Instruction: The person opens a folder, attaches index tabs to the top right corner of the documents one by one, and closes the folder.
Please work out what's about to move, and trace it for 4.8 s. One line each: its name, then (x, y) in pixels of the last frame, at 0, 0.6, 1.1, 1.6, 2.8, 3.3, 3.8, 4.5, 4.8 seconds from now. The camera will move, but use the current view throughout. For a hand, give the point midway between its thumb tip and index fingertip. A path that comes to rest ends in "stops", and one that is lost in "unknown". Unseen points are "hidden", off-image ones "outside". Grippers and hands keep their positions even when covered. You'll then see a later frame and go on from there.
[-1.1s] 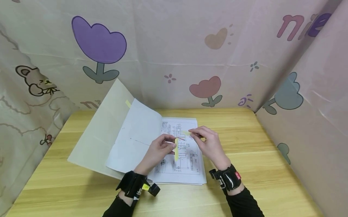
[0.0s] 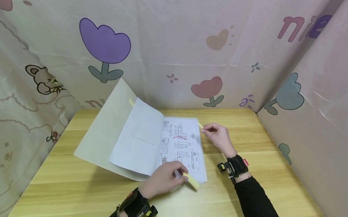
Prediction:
yellow index tab pad: (191, 181) (188, 187) stops
left hand: (184, 179) (178, 190) (184, 154) (184, 131) (186, 136) (187, 133) (191, 134) (188, 134) (191, 133)

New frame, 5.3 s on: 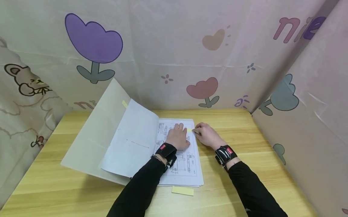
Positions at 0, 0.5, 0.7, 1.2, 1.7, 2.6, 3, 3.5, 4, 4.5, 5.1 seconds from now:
technical drawing page with red cross: (181, 154) (181, 154) (181, 154) (181, 154) (181, 154) (181, 154) (177, 153) (176, 148) (176, 144) (169, 138) (151, 139)
left hand: (184, 136) (184, 136) (182, 136) (179, 149) (170, 176) (165, 183) (165, 180) (173, 169) (174, 165) (154, 158) (130, 156)
right hand: (190, 133) (196, 134) (199, 134) (198, 135) (193, 149) (191, 153) (191, 151) (191, 145) (189, 140) (184, 143) (181, 151)

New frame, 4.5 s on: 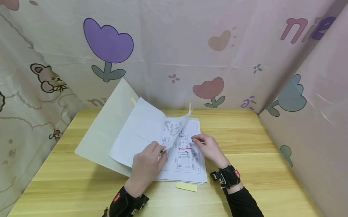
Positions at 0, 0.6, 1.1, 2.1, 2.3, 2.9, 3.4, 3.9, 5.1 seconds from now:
yellow index tab pad: (186, 187) (186, 187) (186, 187) (186, 187) (186, 187) (185, 186) (185, 173) (183, 143) (175, 142)
technical drawing page with red cross: (174, 133) (158, 134) (148, 136) (137, 134) stops
left hand: (160, 153) (137, 149) (134, 153) (169, 161) (166, 162) (163, 162) (162, 160) (167, 145) (169, 136)
right hand: (189, 141) (186, 149) (186, 149) (185, 152) (182, 166) (183, 191) (182, 177) (180, 147) (174, 147)

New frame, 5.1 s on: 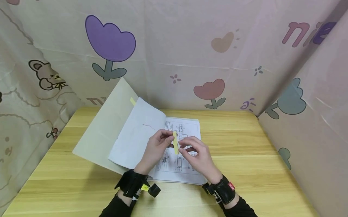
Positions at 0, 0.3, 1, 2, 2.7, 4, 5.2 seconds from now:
yellow index tab pad: (176, 143) (175, 144) (175, 143) (178, 148) (179, 151) (193, 183) (185, 193)
yellow index tab: hidden hidden hidden (184, 143) (188, 140) (203, 133) (204, 125)
left hand: (170, 137) (170, 137) (170, 137) (175, 141) (176, 144) (185, 181) (183, 163)
right hand: (175, 148) (172, 155) (174, 153) (186, 145) (191, 141) (202, 136) (202, 127)

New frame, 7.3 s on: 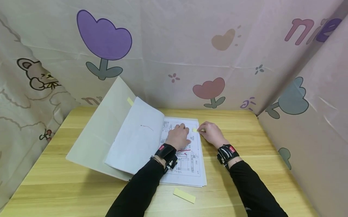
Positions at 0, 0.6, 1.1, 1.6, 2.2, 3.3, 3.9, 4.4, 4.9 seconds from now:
left hand: (186, 137) (192, 135) (193, 136) (190, 135) (189, 136) (185, 142) (174, 170) (172, 180) (169, 174)
right hand: (196, 133) (196, 133) (196, 133) (196, 134) (196, 133) (204, 134) (197, 148) stops

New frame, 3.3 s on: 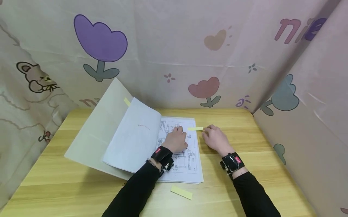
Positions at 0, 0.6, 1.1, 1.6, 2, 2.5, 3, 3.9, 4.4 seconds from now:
technical drawing page with red check mark: (181, 155) (181, 155) (181, 155) (177, 145) (178, 141) (179, 137) (170, 131) (143, 138) (139, 137)
left hand: (182, 141) (171, 167) (169, 178) (166, 172) (172, 161) (172, 151) (155, 147) (127, 154) (132, 162)
right hand: (200, 132) (193, 146) (193, 147) (194, 146) (192, 145) (190, 132) (181, 147) (180, 154) (180, 154)

